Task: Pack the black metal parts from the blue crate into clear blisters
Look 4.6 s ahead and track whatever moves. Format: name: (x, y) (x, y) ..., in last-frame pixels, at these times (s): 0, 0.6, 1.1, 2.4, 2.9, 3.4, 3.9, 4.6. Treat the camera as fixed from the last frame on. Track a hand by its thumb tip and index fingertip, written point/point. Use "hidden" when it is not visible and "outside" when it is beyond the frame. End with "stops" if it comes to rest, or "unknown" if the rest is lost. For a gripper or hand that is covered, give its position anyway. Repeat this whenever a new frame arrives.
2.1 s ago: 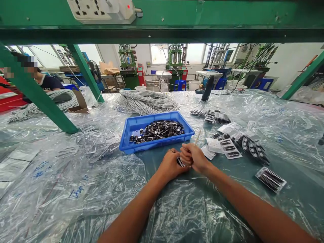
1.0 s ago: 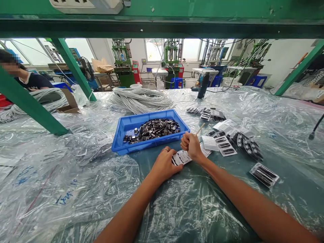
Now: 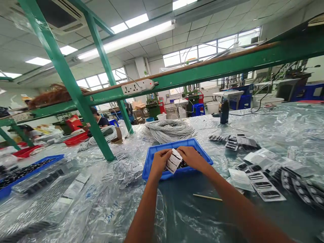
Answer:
white-backed clear blister pack: (174, 161) (173, 153) (172, 156) (176, 156) (175, 158) (171, 153) (176, 148) (170, 147)
left hand: (174, 150)/(175, 151) (173, 148)/(173, 147) (170, 151)/(170, 149) (176, 151)/(174, 148) (174, 153)/(173, 151) (167, 152)/(167, 151) (175, 148)/(176, 150) (168, 147)/(166, 150)
right hand: (177, 150)/(176, 156) (175, 149)/(172, 146) (183, 149)/(179, 148) (174, 151)/(176, 156) (178, 154)/(175, 151) (179, 150)/(179, 149) (179, 152)/(173, 148) (179, 150)/(176, 151)

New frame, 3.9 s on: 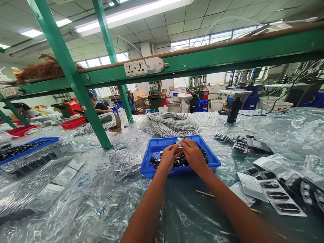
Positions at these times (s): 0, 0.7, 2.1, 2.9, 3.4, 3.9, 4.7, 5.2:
thin wooden stick: (226, 200) (226, 200) (239, 210) (227, 178) (220, 191) (232, 177) (239, 171) (225, 179)
white-backed clear blister pack: (180, 143) (173, 141) hidden hidden hidden hidden hidden hidden
white-backed clear blister pack: (253, 187) (253, 187) (213, 202) (211, 201) (203, 201) (212, 203) (215, 201) (213, 204)
left hand: (179, 143)/(179, 145) (171, 141)/(169, 144) (216, 227)/(210, 195) (214, 218)/(203, 199) (213, 214)/(205, 201) (220, 219)/(211, 198) (222, 216)/(210, 191) (221, 214)/(212, 199)
right hand: (183, 148)/(177, 143) (183, 146)/(179, 146) (223, 197)/(227, 201) (215, 164)/(219, 186) (200, 180)/(215, 204) (214, 166)/(221, 185) (220, 162)/(228, 180) (206, 178)/(221, 193)

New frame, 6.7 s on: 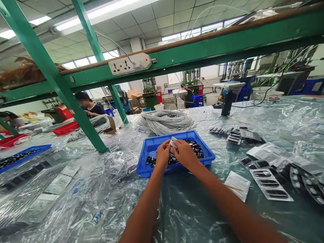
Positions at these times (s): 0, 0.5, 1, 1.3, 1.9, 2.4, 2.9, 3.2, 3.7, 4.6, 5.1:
thin wooden stick: (237, 198) (237, 198) (237, 198) (237, 198) (208, 179) (290, 184) (238, 162) (231, 170) (233, 169) (236, 168) (251, 161)
white-backed clear blister pack: (237, 186) (237, 186) (237, 186) (237, 186) (237, 186) (239, 181) (224, 193) (231, 193) (221, 193) (227, 198) (229, 194)
left hand: (173, 143)/(173, 140) (169, 142)/(168, 141) (173, 143)/(172, 137) (172, 144)/(172, 140) (131, 136)/(129, 129) (242, 195)/(235, 181) (232, 207)/(224, 189) (231, 204)/(225, 192) (230, 201)/(222, 192) (233, 205)/(223, 193) (233, 204)/(218, 183)
right hand: (175, 146)/(171, 143) (181, 146)/(175, 143) (173, 148)/(171, 144) (174, 147)/(172, 147) (212, 180)/(209, 186) (274, 164)/(269, 184) (223, 155)/(224, 175) (216, 163)/(222, 185) (215, 166)/(226, 188) (217, 169)/(233, 187) (234, 154)/(242, 173)

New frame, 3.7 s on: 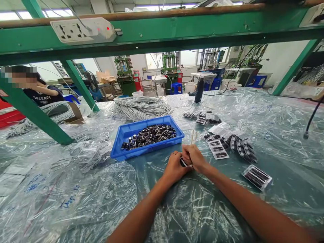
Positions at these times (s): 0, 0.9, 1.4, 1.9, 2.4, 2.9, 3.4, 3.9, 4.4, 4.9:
thin wooden stick: (192, 142) (195, 141) (205, 135) (195, 139) (197, 150) (198, 160) stops
white-backed clear blister pack: (185, 162) (189, 165) (190, 162) (190, 163) (178, 157) (146, 128) (141, 131) (144, 132) (144, 124) (142, 124)
left hand: (191, 167)/(187, 162) (193, 170)/(188, 163) (193, 169)/(185, 156) (193, 167)/(189, 161) (177, 151)/(179, 149) (148, 126)/(150, 124) (142, 129)/(142, 127) (146, 128)/(145, 125) (145, 127)/(145, 123) (140, 128)/(142, 124)
right hand: (180, 143)/(188, 157) (182, 144)/(193, 156) (195, 132)/(200, 145) (184, 141)/(193, 153) (194, 151)/(196, 154) (147, 126)/(148, 129) (158, 127)/(153, 126) (150, 129)/(147, 131) (148, 131)/(144, 128) (149, 128)/(147, 130)

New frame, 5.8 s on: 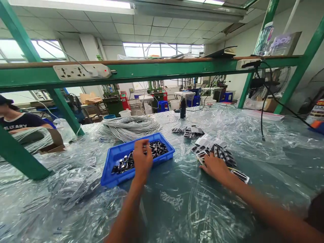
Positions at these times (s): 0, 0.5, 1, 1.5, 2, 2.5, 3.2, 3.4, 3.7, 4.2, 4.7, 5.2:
thin wooden stick: (183, 163) (187, 154) (180, 151) (179, 154) (180, 150) (177, 155) (181, 155) (179, 157) (177, 159) (175, 159) (185, 154) (177, 159)
white-backed clear blister pack: (204, 159) (169, 172) (171, 177) (171, 177) (171, 179) (171, 180) (171, 179) (170, 180) (169, 180) (169, 180) (172, 179) (172, 180)
left hand: (148, 145)/(149, 142) (173, 182)/(171, 163) (179, 185)/(175, 172) (179, 185)/(175, 173) (179, 188)/(171, 174) (180, 189)/(174, 180) (180, 188)/(173, 177) (180, 187)/(173, 176) (180, 187)/(174, 178) (180, 186)/(173, 179) (180, 191)/(172, 174) (181, 189)/(174, 181)
right hand: (204, 164)/(206, 159) (178, 153)/(177, 157) (172, 149)/(176, 162) (170, 153)/(174, 165) (171, 156)/(179, 165) (167, 156)/(172, 167) (169, 156)/(176, 166) (168, 157)/(175, 167) (167, 157)/(174, 167) (166, 158)/(173, 168) (174, 155)/(181, 164) (167, 157)/(174, 168)

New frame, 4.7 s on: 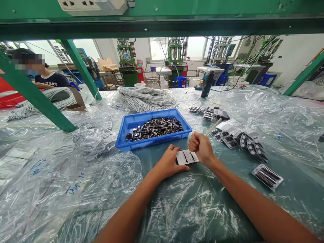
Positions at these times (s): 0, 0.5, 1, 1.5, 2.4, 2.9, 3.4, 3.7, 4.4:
thin wooden stick: (206, 135) (195, 138) (199, 133) (203, 129) (210, 149) stops
white-backed clear blister pack: (187, 157) (186, 159) (190, 158) (188, 155) (154, 129) (146, 123) (151, 119) (152, 118) (147, 119)
left hand: (189, 169)/(183, 151) (190, 167)/(184, 158) (189, 165)/(185, 160) (187, 165)/(182, 152) (147, 129)/(148, 130) (147, 122)/(146, 124) (146, 114)/(147, 117) (153, 118)/(151, 117) (147, 117)/(145, 116)
right hand: (191, 133)/(197, 144) (182, 134)/(188, 147) unknown

